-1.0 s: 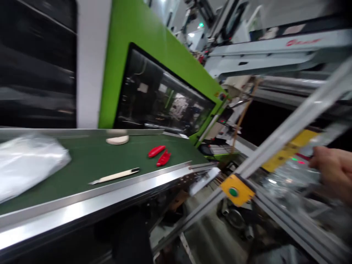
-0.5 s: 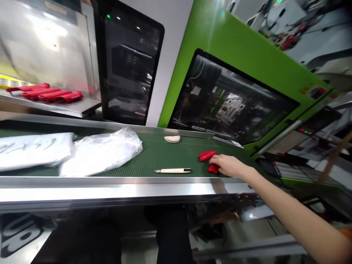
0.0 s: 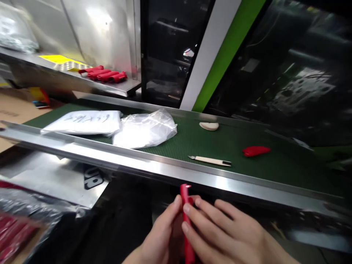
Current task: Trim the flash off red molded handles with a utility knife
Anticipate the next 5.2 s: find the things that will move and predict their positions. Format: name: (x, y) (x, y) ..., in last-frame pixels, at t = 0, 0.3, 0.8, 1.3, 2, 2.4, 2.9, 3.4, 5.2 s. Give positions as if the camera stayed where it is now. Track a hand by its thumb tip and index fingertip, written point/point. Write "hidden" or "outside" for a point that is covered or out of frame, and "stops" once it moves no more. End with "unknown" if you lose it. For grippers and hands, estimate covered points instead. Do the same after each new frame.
red molded handle: (188, 222) (166, 219) (168, 222) (175, 236) (176, 234) (155, 242) (156, 250) (156, 257) (156, 214)
cream-handled utility knife: (211, 161) (209, 163) (204, 178) (196, 204) (194, 202) (194, 213) (187, 214) (186, 218) (184, 246)
left hand: (183, 197)/(198, 202) (170, 205)/(165, 195) (155, 215)/(153, 199) (156, 223)/(161, 201) (155, 205)/(167, 197) (159, 211)/(162, 202) (155, 213)/(163, 212) (154, 217)/(163, 218) (141, 188)/(149, 198)
right hand: (220, 238)/(193, 222) (216, 164)/(214, 160) unknown

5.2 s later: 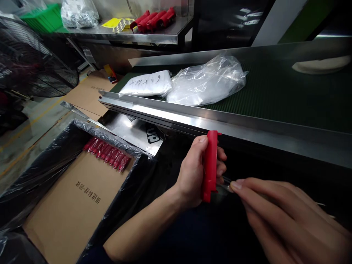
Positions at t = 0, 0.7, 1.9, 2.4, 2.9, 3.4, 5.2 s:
red molded handle: (211, 166) (219, 185) (219, 198) (226, 210) (222, 218) (228, 231) (216, 217)
cream-handled utility knife: (269, 199) (280, 179) (297, 183) (350, 177) (303, 201) (313, 200) (335, 201)
left hand: (205, 135)/(214, 147) (214, 148)/(227, 159) (251, 185)/(234, 171) (258, 223)/(238, 195) (243, 202)/(244, 189) (242, 206)/(261, 208) (223, 180)/(251, 205)
right hand: (252, 208)/(232, 192) (261, 180)/(251, 162) (270, 186)/(251, 166) (299, 184)/(296, 160) (274, 206)/(259, 188) (291, 203)/(286, 182) (274, 170)/(268, 176)

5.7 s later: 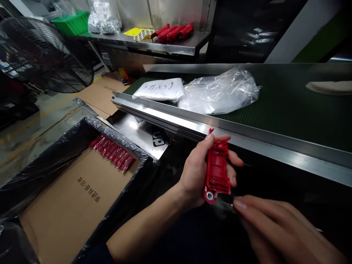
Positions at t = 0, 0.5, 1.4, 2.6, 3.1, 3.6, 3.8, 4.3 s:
red molded handle: (217, 169) (224, 162) (313, 110) hidden hidden (290, 221) (281, 233) (262, 225)
red molded handle: hidden hidden outside (301, 106) stops
left hand: (209, 136)/(233, 137) (216, 129)/(240, 134) outside/(341, 72) unknown

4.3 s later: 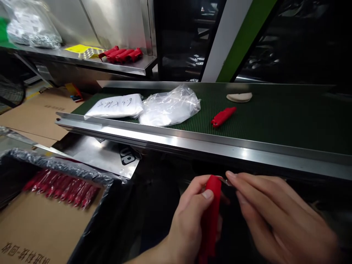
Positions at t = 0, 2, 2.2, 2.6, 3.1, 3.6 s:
red molded handle: (210, 219) (200, 185) (200, 186) (206, 206) (205, 216) (207, 218)
cream-handled utility knife: (259, 194) hidden hidden (241, 195) (251, 193) (258, 198)
left hand: (210, 191)/(221, 189) (199, 159)/(208, 156) (198, 160)/(206, 158) (206, 176)/(214, 176) (226, 199)/(214, 191) (227, 201)/(216, 193)

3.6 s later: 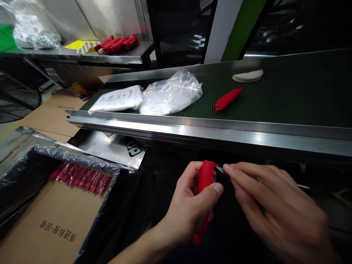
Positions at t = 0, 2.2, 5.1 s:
red molded handle: (203, 200) (204, 258) (153, 171)
cream-handled utility knife: (259, 180) (290, 189) (245, 118)
left hand: (223, 184)/(214, 176) (217, 220)/(262, 260) (158, 161)/(164, 157)
right hand: (239, 183)/(226, 171) (265, 195)/(259, 183) (176, 105)/(181, 111)

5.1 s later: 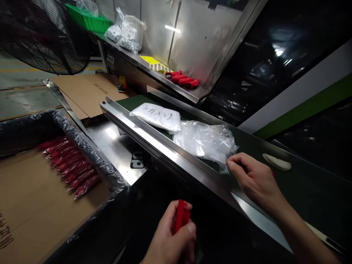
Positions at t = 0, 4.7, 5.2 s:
red molded handle: (181, 221) hidden (98, 200)
red molded handle: hidden (272, 180) (300, 187)
small clear plastic bag: (223, 161) hidden (98, 200)
left hand: (200, 218)/(192, 206) (109, 177)/(107, 180) (144, 197)/(156, 186)
right hand: (229, 162)/(228, 168) (275, 181)/(269, 173) (302, 202)/(292, 180)

